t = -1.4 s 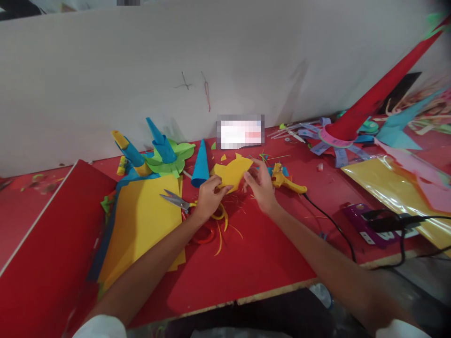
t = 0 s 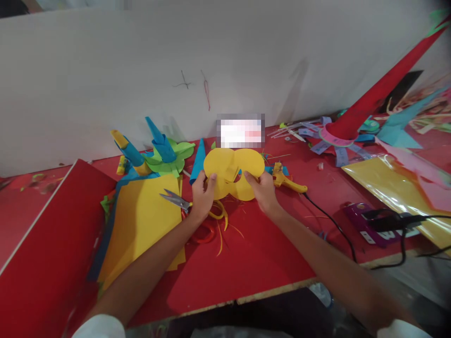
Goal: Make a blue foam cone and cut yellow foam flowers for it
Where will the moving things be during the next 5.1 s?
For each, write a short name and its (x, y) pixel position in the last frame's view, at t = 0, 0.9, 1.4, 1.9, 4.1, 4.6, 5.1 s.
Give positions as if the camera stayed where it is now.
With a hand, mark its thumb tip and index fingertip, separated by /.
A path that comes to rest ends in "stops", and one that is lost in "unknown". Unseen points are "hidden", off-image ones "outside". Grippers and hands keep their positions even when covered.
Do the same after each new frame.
yellow foam flower: (233, 174) (232, 176) (232, 177) (226, 190) (225, 211) (222, 232) (219, 226)
blue foam cone: (199, 161) (199, 161) (199, 161) (201, 159) (238, 167) (229, 180) (215, 167)
left hand: (215, 173)/(216, 176) (212, 170)/(211, 179) (205, 166)/(203, 175) (205, 169)/(194, 156) (199, 209)/(206, 199) (213, 190)/(216, 185) (221, 167)/(216, 160)
right hand: (243, 171)/(243, 168) (244, 171)/(246, 176) (246, 169)/(249, 179) (236, 178)/(244, 188) (240, 186)/(233, 190) (234, 205)/(228, 208) (230, 207)/(225, 209)

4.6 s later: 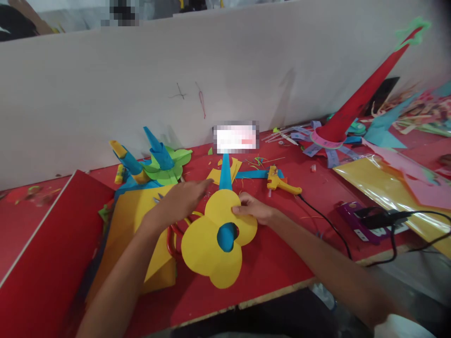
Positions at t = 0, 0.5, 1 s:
yellow foam flower: (221, 237) (218, 231) (226, 193)
blue foam cone: (225, 186) (211, 175) (178, 151)
left hand: (211, 196)/(214, 191) (218, 173)/(213, 167) (187, 161)/(182, 147)
right hand: (232, 210)/(226, 213) (228, 212)/(224, 214) (248, 181)/(243, 181)

